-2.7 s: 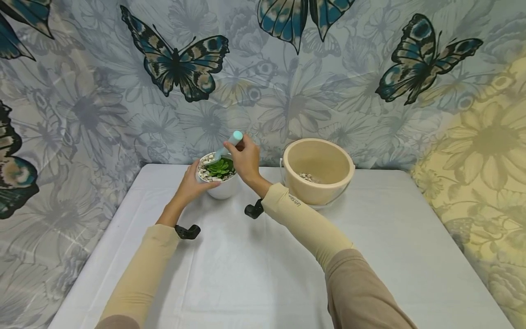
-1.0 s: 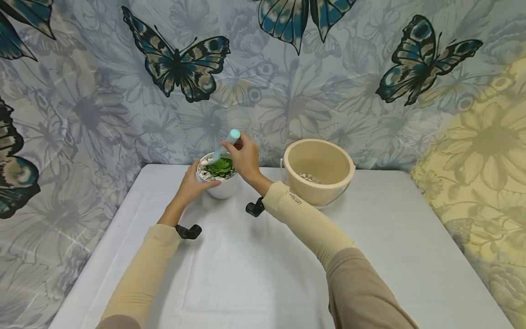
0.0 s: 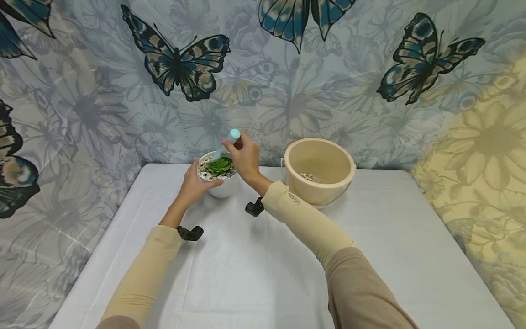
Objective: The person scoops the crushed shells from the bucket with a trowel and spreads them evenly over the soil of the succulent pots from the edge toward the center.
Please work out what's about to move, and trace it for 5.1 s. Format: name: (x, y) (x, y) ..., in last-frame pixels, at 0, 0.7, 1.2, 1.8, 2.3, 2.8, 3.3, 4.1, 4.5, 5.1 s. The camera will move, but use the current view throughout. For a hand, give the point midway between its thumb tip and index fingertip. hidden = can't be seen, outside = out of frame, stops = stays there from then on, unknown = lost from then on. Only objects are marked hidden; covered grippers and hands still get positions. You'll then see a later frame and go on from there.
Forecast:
light blue plastic trowel: (223, 149) (223, 145) (225, 147) (227, 146) (230, 147) (235, 145) (243, 145) (268, 135) (281, 132) (302, 136)
right hand: (232, 140) (232, 136) (232, 136) (241, 135) (244, 135) (251, 133) (260, 133) (289, 121) (305, 117) (329, 122)

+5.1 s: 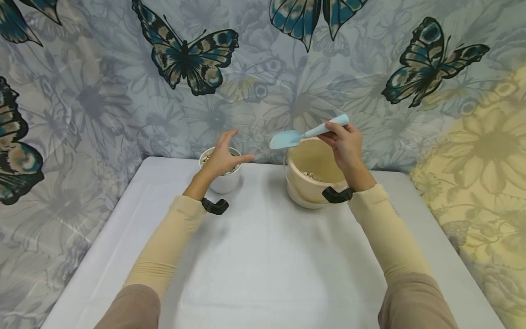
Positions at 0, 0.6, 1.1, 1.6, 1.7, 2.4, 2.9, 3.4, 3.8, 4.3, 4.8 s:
light blue plastic trowel: (308, 134) (328, 136) (335, 140) (333, 148) (334, 150) (330, 161) (319, 160) (313, 159) (314, 160) (319, 159) (325, 158)
left hand: (253, 141) (269, 147) (280, 154) (292, 160) (296, 161) (302, 163) stops
right hand: (335, 121) (356, 120) (362, 125) (352, 136) (350, 138) (338, 152) (329, 153) (320, 152) (321, 150) (327, 149) (344, 143)

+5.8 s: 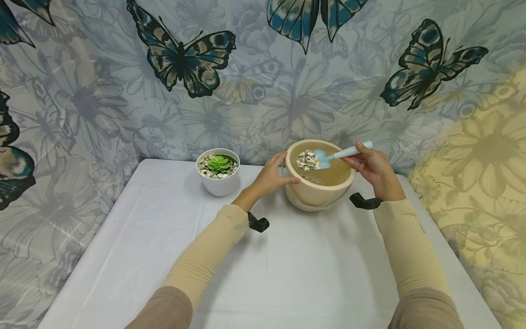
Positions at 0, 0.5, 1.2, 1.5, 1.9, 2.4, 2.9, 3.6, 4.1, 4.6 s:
light blue plastic trowel: (333, 156) (333, 156) (333, 154) (333, 153) (330, 151) (323, 148) (310, 146) (287, 143) (274, 142) (260, 143)
right hand: (364, 144) (363, 143) (365, 141) (364, 140) (362, 138) (355, 135) (341, 132) (317, 129) (301, 129) (288, 128)

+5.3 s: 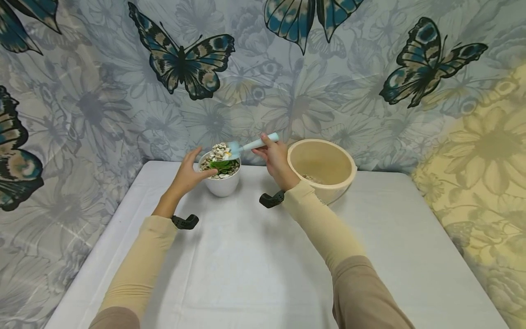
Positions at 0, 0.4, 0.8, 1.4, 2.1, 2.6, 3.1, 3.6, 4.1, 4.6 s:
light blue plastic trowel: (244, 148) (241, 150) (241, 152) (241, 152) (239, 151) (239, 150) (238, 151) (237, 151) (236, 151) (233, 151)
left hand: (215, 158) (212, 160) (215, 163) (217, 165) stops
right hand: (269, 135) (266, 137) (265, 139) (262, 139) (259, 136) (257, 137) (257, 138) (256, 138) (254, 138) (250, 137)

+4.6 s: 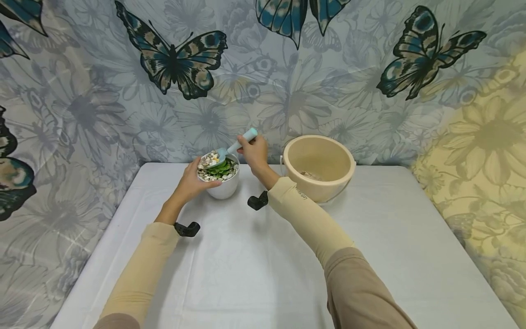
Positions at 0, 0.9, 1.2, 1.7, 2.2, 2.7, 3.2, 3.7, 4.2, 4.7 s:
right hand: (246, 136) (249, 136) (248, 137) (246, 136) (244, 135) (243, 134) (241, 135) (240, 135) (237, 136) (235, 135)

